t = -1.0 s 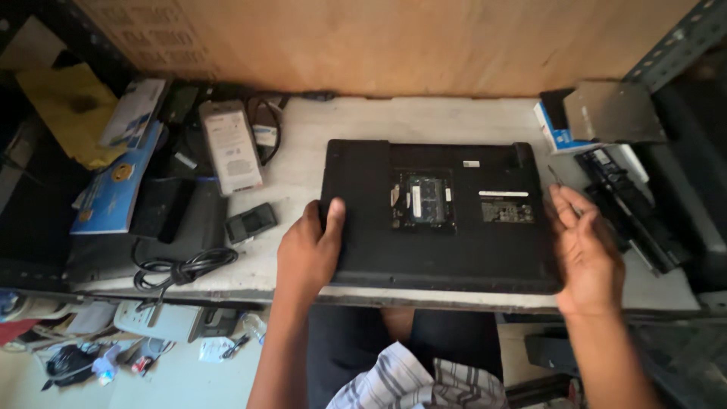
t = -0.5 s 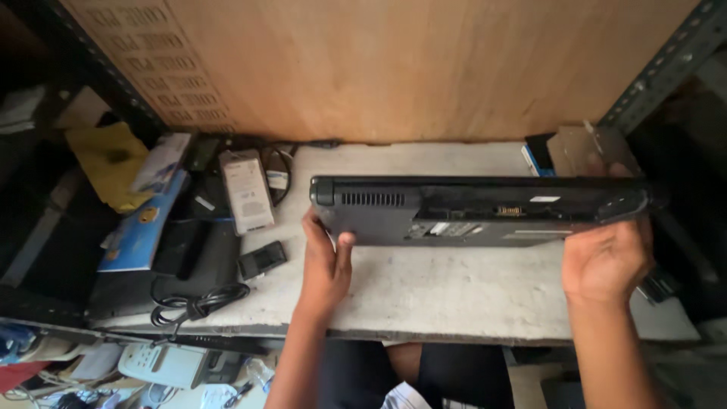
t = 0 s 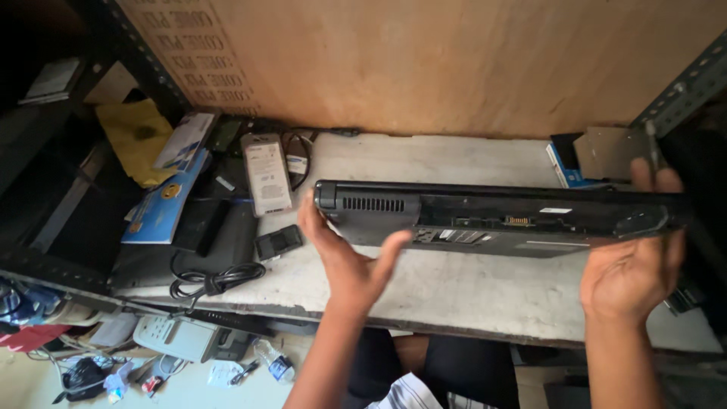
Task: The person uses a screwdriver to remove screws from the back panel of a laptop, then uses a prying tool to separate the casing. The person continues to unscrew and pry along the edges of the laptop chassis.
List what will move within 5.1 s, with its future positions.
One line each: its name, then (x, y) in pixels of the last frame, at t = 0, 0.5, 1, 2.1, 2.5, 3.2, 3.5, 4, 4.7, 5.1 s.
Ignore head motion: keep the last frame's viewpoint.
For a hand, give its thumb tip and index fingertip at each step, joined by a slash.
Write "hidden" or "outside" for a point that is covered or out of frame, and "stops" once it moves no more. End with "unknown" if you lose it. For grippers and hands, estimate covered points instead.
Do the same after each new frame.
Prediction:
black laptop: (494, 218) (476, 197) (469, 201) (477, 262) (471, 257) (472, 247) (474, 246) (481, 247) (489, 248) (487, 244)
thin metal prying tool: (654, 153) (646, 135) (635, 108) (523, 249) (510, 242) (506, 191) (474, 154) (515, 238) (532, 237) (525, 264)
left hand: (402, 232)/(316, 196) (415, 175)/(367, 153) (420, 179)/(399, 155) (420, 261)/(326, 302) (429, 260)/(311, 267) (424, 248)/(328, 272) (424, 244)/(329, 272) (426, 244)/(338, 268) (426, 247)/(333, 270) (428, 250)/(338, 269)
right hand: (652, 221)/(668, 177) (708, 201)/(704, 186) (605, 116)/(607, 115) (522, 241)/(547, 232) (492, 227)/(502, 224) (410, 222)/(432, 214) (406, 212)/(425, 203) (420, 225)/(438, 225) (425, 230)/(448, 228) (418, 239)/(433, 236)

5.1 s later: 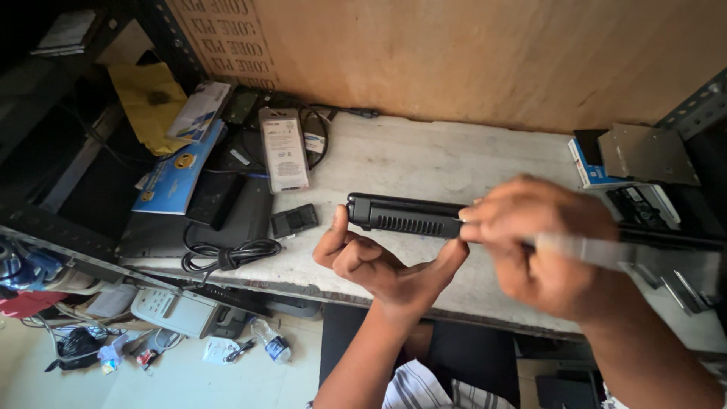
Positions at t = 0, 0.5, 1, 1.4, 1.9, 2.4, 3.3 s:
black laptop: (528, 231) (513, 238) (533, 231) (536, 229) (525, 230) (519, 226) (511, 225)
thin metal prying tool: (591, 249) (529, 126) (600, 175) (603, 210) (561, 137) (487, 153) (451, 166)
left hand: (460, 234)/(372, 246) (456, 231)/(376, 243) (457, 230)/(374, 241) (459, 230)/(375, 241) (457, 228)/(374, 242) (457, 223)/(373, 234) (362, 204)/(316, 207)
right hand: (469, 218)/(489, 215) (470, 192)/(483, 180) (475, 208)/(503, 202) (479, 216)/(507, 206) (477, 186)/(497, 180) (405, 191)/(425, 185) (377, 186)/(394, 184)

